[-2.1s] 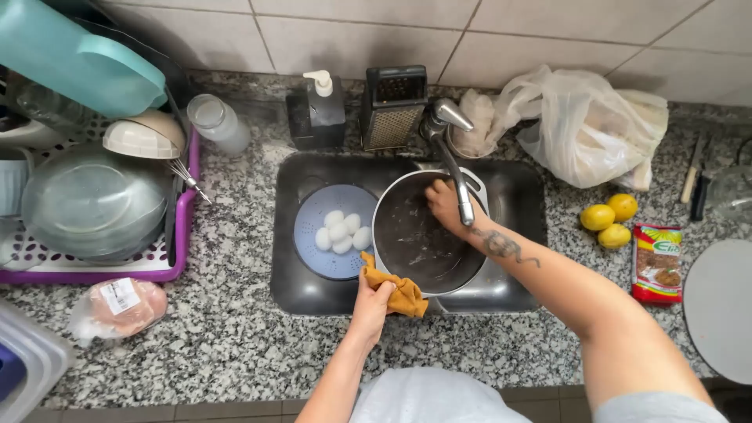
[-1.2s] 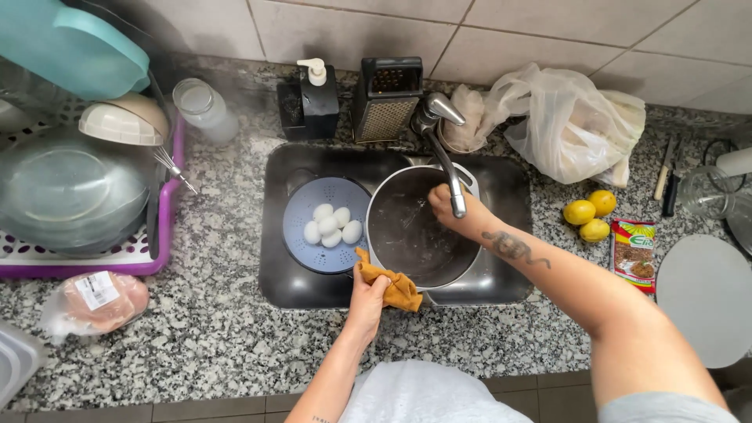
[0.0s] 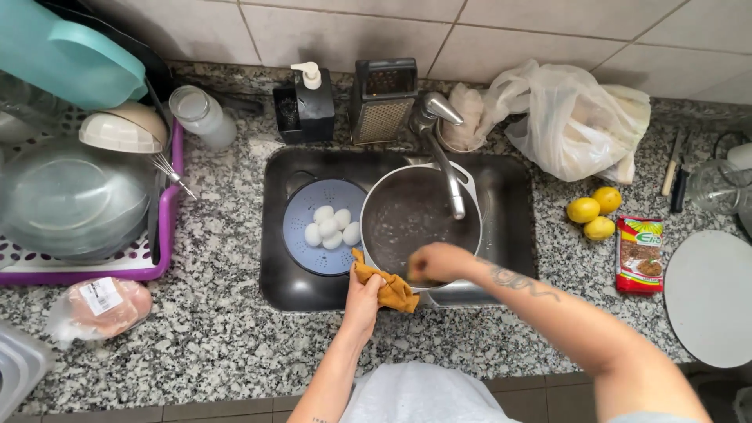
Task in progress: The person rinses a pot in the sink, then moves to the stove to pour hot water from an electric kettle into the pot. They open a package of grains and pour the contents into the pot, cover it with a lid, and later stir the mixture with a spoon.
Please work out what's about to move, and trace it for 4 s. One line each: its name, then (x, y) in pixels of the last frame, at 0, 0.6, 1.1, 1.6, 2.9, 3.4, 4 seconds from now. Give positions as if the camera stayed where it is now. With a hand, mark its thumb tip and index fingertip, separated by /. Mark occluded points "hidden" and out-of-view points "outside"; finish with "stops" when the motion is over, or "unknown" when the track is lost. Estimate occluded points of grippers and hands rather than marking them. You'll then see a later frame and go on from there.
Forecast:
yellow sponge: (415, 271) (433, 187) (437, 221) (442, 262) (398, 189) (404, 185) (410, 181)
right hand: (414, 279)/(415, 279) (425, 198)/(427, 194) (394, 273)/(397, 271) (445, 267)/(447, 268) (390, 192)/(402, 179) (449, 245)/(447, 245) (407, 195)/(399, 190)

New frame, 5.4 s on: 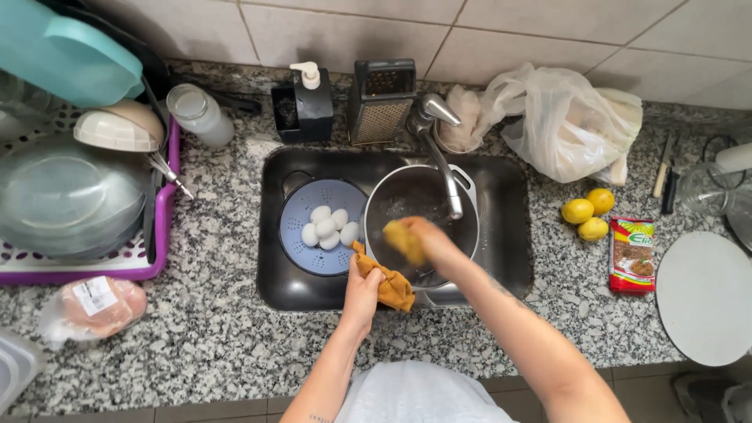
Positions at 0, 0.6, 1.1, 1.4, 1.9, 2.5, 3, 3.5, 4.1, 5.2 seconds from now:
gray metal pot: (422, 226) (420, 228) (419, 229) (419, 228) (404, 237) (409, 242) (389, 256) (329, 241) (327, 217) (365, 264)
orange cloth: (388, 284) (387, 286) (386, 287) (387, 287) (383, 291) (373, 301) (349, 312) (284, 277) (287, 210) (328, 235)
yellow sponge: (403, 241) (423, 213) (403, 214) (391, 215) (277, 78) (280, 101) stops
left hand: (381, 278)/(366, 251) (380, 279)/(368, 257) (378, 281)/(370, 262) (381, 278)/(360, 258) (369, 281)/(358, 259) (365, 291)/(359, 260) (338, 301)/(330, 291) (282, 260)/(274, 253) (288, 204)/(270, 197) (341, 247)/(321, 229)
right hand: (410, 228)/(398, 226) (429, 184)/(423, 213) (415, 194)/(415, 223) (390, 224)/(391, 209) (283, 109)/(280, 117) (581, 217)/(566, 205) (596, 303)/(583, 294) (580, 301)/(568, 292) (558, 272)/(547, 264) (562, 302)/(551, 297)

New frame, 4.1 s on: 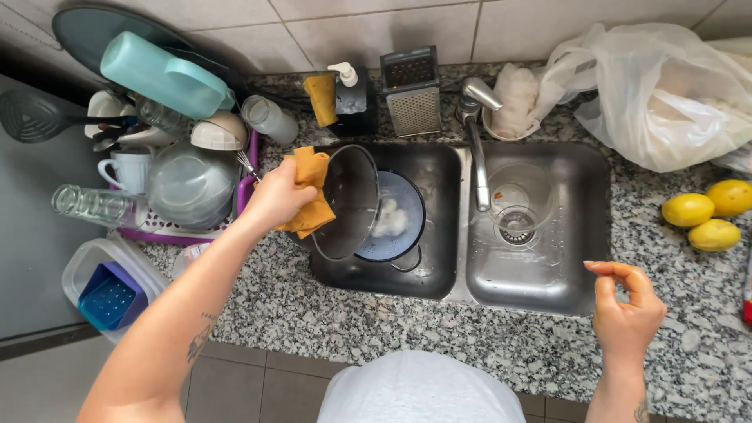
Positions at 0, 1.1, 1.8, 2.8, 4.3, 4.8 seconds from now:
gray metal pot: (345, 203) (370, 248) (473, 256) (461, 251) (389, 244) (488, 256)
orange cloth: (309, 196) (332, 219) (407, 263) (401, 246) (325, 236) (425, 268)
left hand: (308, 191)/(296, 185) (344, 230)/(328, 213) (405, 249)/(406, 235) (409, 229)/(406, 231) (333, 232)/(327, 217) (427, 263)/(427, 245)
right hand: (611, 280)/(595, 268) (615, 317)/(598, 308) (598, 288)/(583, 283) (585, 287)/(567, 286) (609, 321)/(591, 313) (614, 292)/(595, 286)

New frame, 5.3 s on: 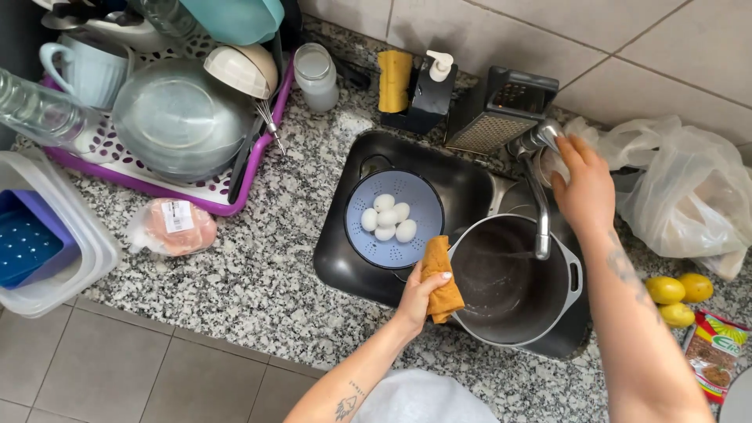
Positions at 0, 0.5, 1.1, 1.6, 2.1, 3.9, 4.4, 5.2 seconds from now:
gray metal pot: (510, 280) (499, 273) (498, 273) (493, 278) (449, 269) outside outside outside
orange cloth: (441, 280) (427, 277) (419, 277) (411, 271) (383, 205) outside outside outside
chrome faucet lever: (552, 139) (544, 135) (556, 133) (573, 144) (606, 172) hidden hidden hidden
left hand: (447, 275)/(442, 259) (438, 267)/(430, 253) (436, 266)/(430, 256) (437, 263)/(431, 255) (431, 237)/(409, 242) outside outside outside
right hand: (557, 177)/(560, 137) (563, 137)/(547, 126) (574, 150)/(570, 149) (574, 197)/(573, 175) (637, 388)/(640, 374) outside unknown

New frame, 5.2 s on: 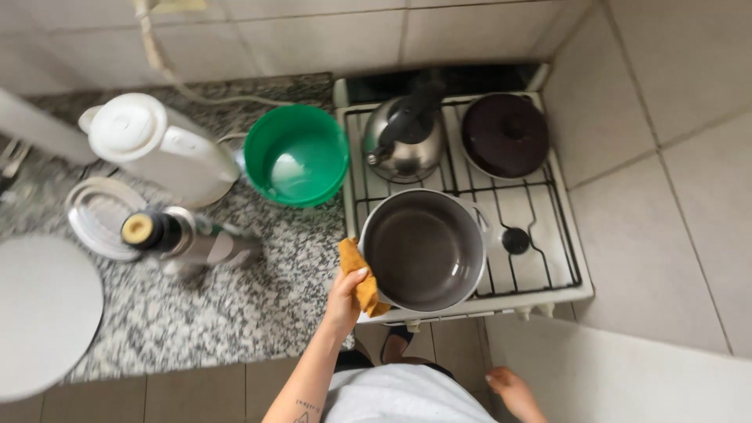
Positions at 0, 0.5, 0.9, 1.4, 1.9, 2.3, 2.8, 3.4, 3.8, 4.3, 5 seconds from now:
orange cloth: (362, 280) (298, 271) (268, 287) (262, 296) stops
white electric kettle: (159, 148) (159, 148) (159, 148) (159, 148) (261, 137) (450, 351) (429, 370) (428, 361) (431, 357) (418, 346) (420, 343)
left hand: (364, 270)/(364, 254) (293, 292)/(273, 285) (255, 325)/(243, 321) (137, 337)/(139, 337) (211, 334)/(212, 329) (255, 332)/(264, 306) (255, 335)/(263, 309) (241, 327)/(250, 311) (240, 336)/(242, 315) (240, 346)/(245, 320) (241, 347)/(247, 319)
right hand: (487, 376)/(487, 376) (432, 345)/(415, 337) (239, 200)/(234, 186) (195, 156)/(208, 139) (346, 211)/(389, 214) (513, 421)/outside (469, 386)/(487, 409) (467, 364)/(493, 371) (468, 348)/(501, 340) (452, 334)/(480, 314) (450, 328)/(480, 308)

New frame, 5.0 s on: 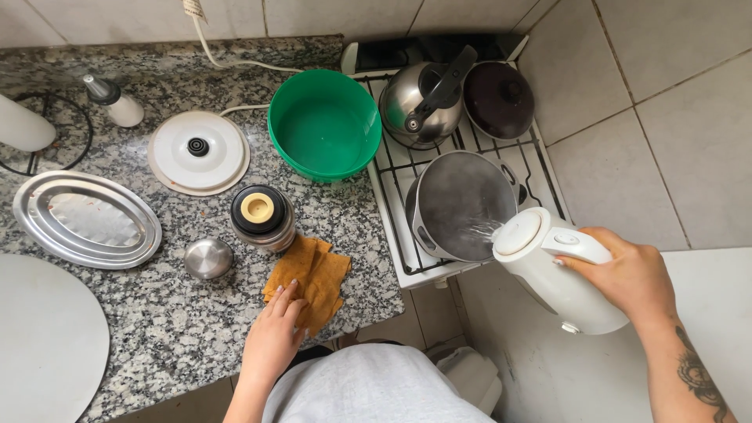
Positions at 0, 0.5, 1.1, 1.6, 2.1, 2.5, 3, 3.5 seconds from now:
white electric kettle: (557, 271) (555, 268) (554, 264) (554, 266) (575, 271) (583, 287) (587, 280) (604, 282)
right hand: (562, 258)/(575, 238) (558, 257)/(573, 234) (554, 254)/(569, 231) (553, 253)/(565, 233) (584, 255)/(602, 241) (599, 273)/(617, 264) (566, 257)/(579, 233) (628, 277)/(648, 276)

